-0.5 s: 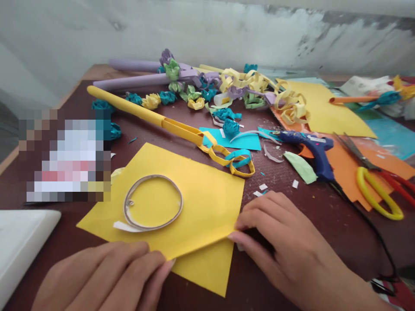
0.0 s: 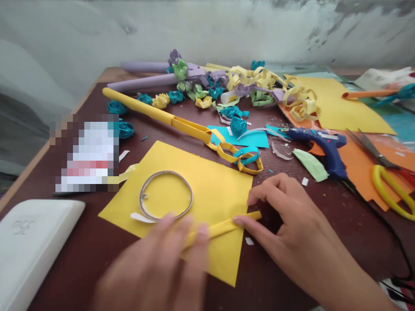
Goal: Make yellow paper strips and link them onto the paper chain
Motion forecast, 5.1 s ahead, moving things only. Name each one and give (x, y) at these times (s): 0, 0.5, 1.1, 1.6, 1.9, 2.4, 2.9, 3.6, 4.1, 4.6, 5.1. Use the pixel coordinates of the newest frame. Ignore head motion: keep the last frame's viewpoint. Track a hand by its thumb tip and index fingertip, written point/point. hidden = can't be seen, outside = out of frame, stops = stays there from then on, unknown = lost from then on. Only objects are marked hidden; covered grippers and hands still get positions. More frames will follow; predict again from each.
yellow paper strip: (211, 232) (206, 231) (223, 247) (235, 247) (236, 263) (238, 262) (227, 262) hidden outside hidden hidden
right hand: (242, 213)/(253, 211) (260, 211)/(253, 208) (273, 243)/(260, 228) (306, 292)/(276, 236) (307, 261)/(282, 227) (335, 261)/(293, 213) (307, 276)/(281, 227) unknown

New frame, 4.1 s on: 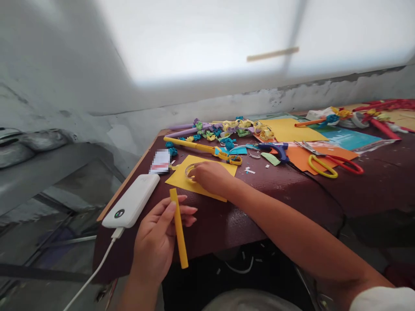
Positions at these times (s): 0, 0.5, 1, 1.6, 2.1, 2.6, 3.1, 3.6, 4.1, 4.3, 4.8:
yellow paper strip: (179, 229) (211, 246) (224, 242) (223, 248) (221, 244) (223, 238) (216, 206) (224, 230) (228, 262) (225, 251) (214, 230)
thin roll of double-sided tape: (193, 173) (236, 220) (238, 221) (234, 220) (237, 211) (236, 213) (236, 221) (233, 210) (230, 201) (227, 193) (207, 183)
left hand: (177, 203)/(182, 200) (210, 214)/(205, 206) (220, 213)/(214, 209) (223, 216)/(217, 209) (218, 208)/(220, 212) (222, 209)/(222, 211) (214, 210)/(217, 213) (217, 215)/(223, 215) (215, 229)/(224, 237) (214, 226)/(213, 231) (198, 219)/(191, 216)
right hand: (193, 179)/(186, 180) (220, 213)/(220, 212) (219, 216)/(226, 211) (219, 209)/(223, 212) (222, 210)/(222, 212) (224, 209)/(223, 211) (222, 209)/(216, 212) (221, 212)/(218, 217) (226, 176)/(220, 171) (225, 172)/(215, 146) (184, 170)/(168, 160)

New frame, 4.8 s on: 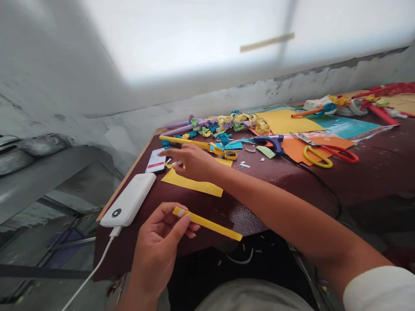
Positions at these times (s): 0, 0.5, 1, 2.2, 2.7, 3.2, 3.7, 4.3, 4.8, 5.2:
yellow paper strip: (207, 224) (189, 208) (218, 203) (216, 212) (239, 217) (235, 222) (244, 172) (216, 123) (224, 138) (218, 139)
thin roll of double-sided tape: (202, 178) (190, 172) stops
left hand: (190, 213)/(185, 211) (187, 212)/(185, 212) (199, 219)/(198, 215) (203, 228)/(209, 225) (204, 217)/(207, 215) (227, 216)/(233, 222) (248, 183)/(243, 185) (220, 124)/(214, 123) (229, 136)/(225, 139) (224, 132)/(221, 126)
right hand: (178, 166)/(161, 157) (196, 212)/(191, 211) (209, 215)/(201, 214) (216, 220)/(209, 219) (232, 218)/(229, 209) (237, 239)/(242, 247) (243, 170)/(237, 171) (232, 156)/(233, 154) (234, 142)/(237, 145) (234, 146)/(234, 141)

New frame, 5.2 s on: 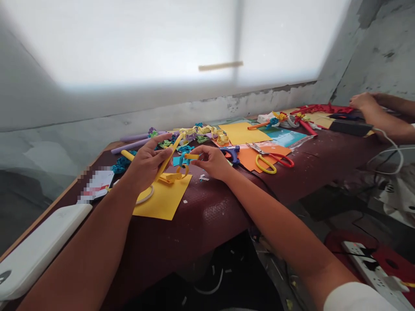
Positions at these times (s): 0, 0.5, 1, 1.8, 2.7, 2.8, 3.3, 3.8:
yellow paper strip: (169, 156) (169, 141) (172, 150) (187, 153) (179, 146) (176, 150) (180, 162) (180, 164)
left hand: (173, 149)/(174, 142) (174, 161)/(176, 139) (172, 152)/(172, 146) (180, 159)/(177, 156) (182, 141)/(181, 148) (179, 142)/(180, 148) (179, 145)/(179, 152) (178, 147)/(177, 154)
right hand: (190, 162)/(191, 156) (199, 156)/(194, 152) (196, 157)/(194, 153) (195, 155)/(193, 149) (187, 170)/(181, 171) (186, 172)/(179, 174) (187, 170)/(179, 169) (186, 170)/(175, 165)

